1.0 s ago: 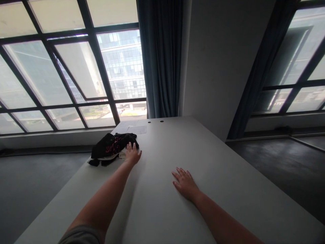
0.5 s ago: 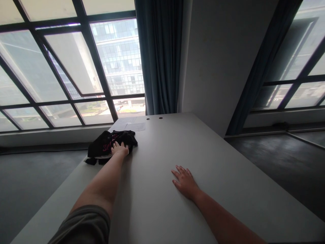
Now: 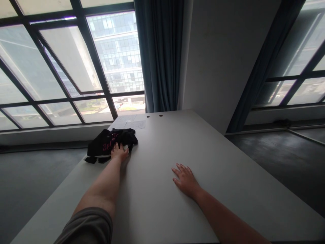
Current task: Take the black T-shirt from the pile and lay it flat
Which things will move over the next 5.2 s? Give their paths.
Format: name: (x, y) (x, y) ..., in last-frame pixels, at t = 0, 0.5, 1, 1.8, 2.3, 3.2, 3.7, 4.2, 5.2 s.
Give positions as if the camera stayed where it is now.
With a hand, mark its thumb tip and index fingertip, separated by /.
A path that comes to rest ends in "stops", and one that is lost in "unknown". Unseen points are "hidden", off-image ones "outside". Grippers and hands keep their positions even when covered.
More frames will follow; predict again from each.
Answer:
black T-shirt with pink lettering: (113, 140) (112, 140) (112, 139) (122, 143) (124, 143) (138, 150) (144, 156) (175, 168) (174, 169)
left hand: (127, 148)/(121, 143) (123, 146)/(119, 140) (137, 138)/(136, 131) (119, 154)/(106, 149) (114, 139)/(114, 140) (148, 167)/(148, 155) (165, 173)/(166, 171) (193, 201)/(196, 197) (182, 194)/(184, 181)

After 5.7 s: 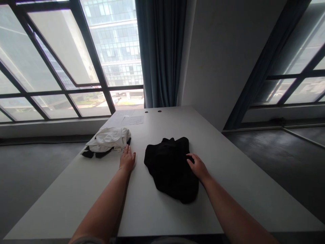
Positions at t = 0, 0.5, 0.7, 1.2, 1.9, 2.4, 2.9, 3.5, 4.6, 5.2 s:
black T-shirt with pink lettering: (171, 167) (171, 167) (172, 167) (172, 166) (173, 166) (162, 162) (164, 161) (164, 158) stops
left hand: (135, 153)/(131, 147) (132, 151)/(129, 146) (136, 155)/(131, 151) (169, 187)/(173, 170) (164, 174)/(167, 177) (134, 156)/(134, 159) (165, 189)/(168, 176) (137, 157)/(137, 160) (142, 161)/(143, 158) (149, 167)/(149, 158)
right hand: (188, 160)/(186, 156) (188, 160)/(186, 156) (188, 160)/(186, 156) (189, 159)/(187, 156) (199, 154)/(196, 146) (186, 163)/(183, 153) (188, 159)/(185, 157) (184, 161)/(185, 162) (193, 157)/(192, 156) (181, 167)/(179, 160)

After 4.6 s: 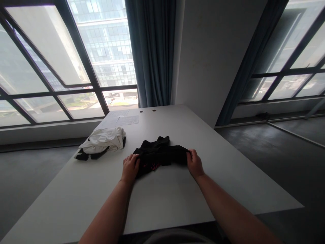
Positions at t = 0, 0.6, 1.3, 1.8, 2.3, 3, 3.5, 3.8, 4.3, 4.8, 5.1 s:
black T-shirt with pink lettering: (159, 155) (159, 155) (154, 157) (155, 157) (155, 156) (154, 159) (155, 160) (158, 162) (152, 164) (146, 160) (154, 171)
left hand: (139, 159)/(140, 156) (145, 165)/(146, 156) (122, 160)/(119, 150) (142, 160)/(141, 154) (144, 161)/(143, 160) (124, 160)/(124, 160) (144, 175)/(142, 160) (149, 178)/(151, 167) (142, 176)/(144, 168) (131, 160)/(133, 155) (133, 160)/(133, 159)
right hand: (187, 152)/(186, 152) (177, 163)/(175, 156) (183, 156)/(181, 150) (186, 153)/(186, 151) (186, 151)/(187, 151) (188, 153)/(189, 157) (176, 174)/(172, 158) (176, 169)/(170, 164) (167, 162)/(161, 152) (156, 152)/(155, 154) (163, 162)/(166, 166)

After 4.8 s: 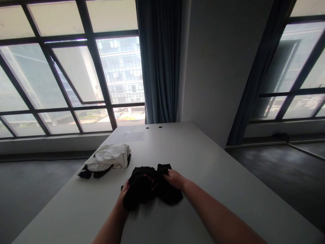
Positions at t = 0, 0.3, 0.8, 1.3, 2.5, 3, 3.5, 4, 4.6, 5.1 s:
black T-shirt with pink lettering: (151, 184) (159, 199) (164, 209) (169, 190) (168, 190) (169, 196) (171, 203) (172, 204) (177, 194) (180, 182)
left hand: (134, 183)/(137, 176) (137, 183)/(137, 181) (143, 190)/(142, 189) (139, 156)/(139, 154) (125, 190)/(128, 181) (116, 186)/(119, 186) (110, 184)/(113, 181) (141, 196)/(142, 184) (155, 172)/(151, 165) (160, 158)/(155, 153)
right hand: (162, 175)/(161, 178) (169, 188)/(173, 193) (201, 211)/(201, 215) (197, 160)/(195, 158) (207, 185)/(203, 177) (208, 185)/(204, 179) (209, 185)/(205, 179) (215, 179)/(217, 179) (215, 163)/(216, 164) unknown

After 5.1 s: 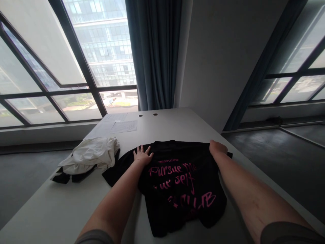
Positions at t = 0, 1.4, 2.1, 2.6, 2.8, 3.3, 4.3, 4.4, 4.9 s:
black T-shirt with pink lettering: (177, 178) (176, 169) (173, 169) (172, 165) (171, 165) (171, 172) (167, 191) (168, 193) (173, 207)
left hand: (154, 153)/(149, 147) (147, 141)/(147, 139) (151, 206)/(154, 189) (152, 199)/(159, 188) (148, 192)/(152, 183) (157, 207)/(161, 199) outside/(150, 239) outside/(146, 243) outside

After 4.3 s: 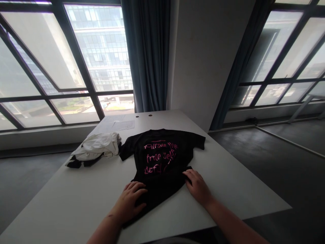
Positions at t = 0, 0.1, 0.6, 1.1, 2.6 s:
black T-shirt with pink lettering: (160, 164) (161, 165) (164, 171) (165, 179) (167, 175)
left hand: (144, 205)/(149, 193) (142, 207)/(147, 195) (131, 217)/(130, 219) (135, 196)/(132, 200) unknown
right hand: (187, 179)/(181, 174) (190, 176)/(185, 173) (222, 179)/(219, 173) (226, 201)/(224, 203) (188, 144)/(192, 141)

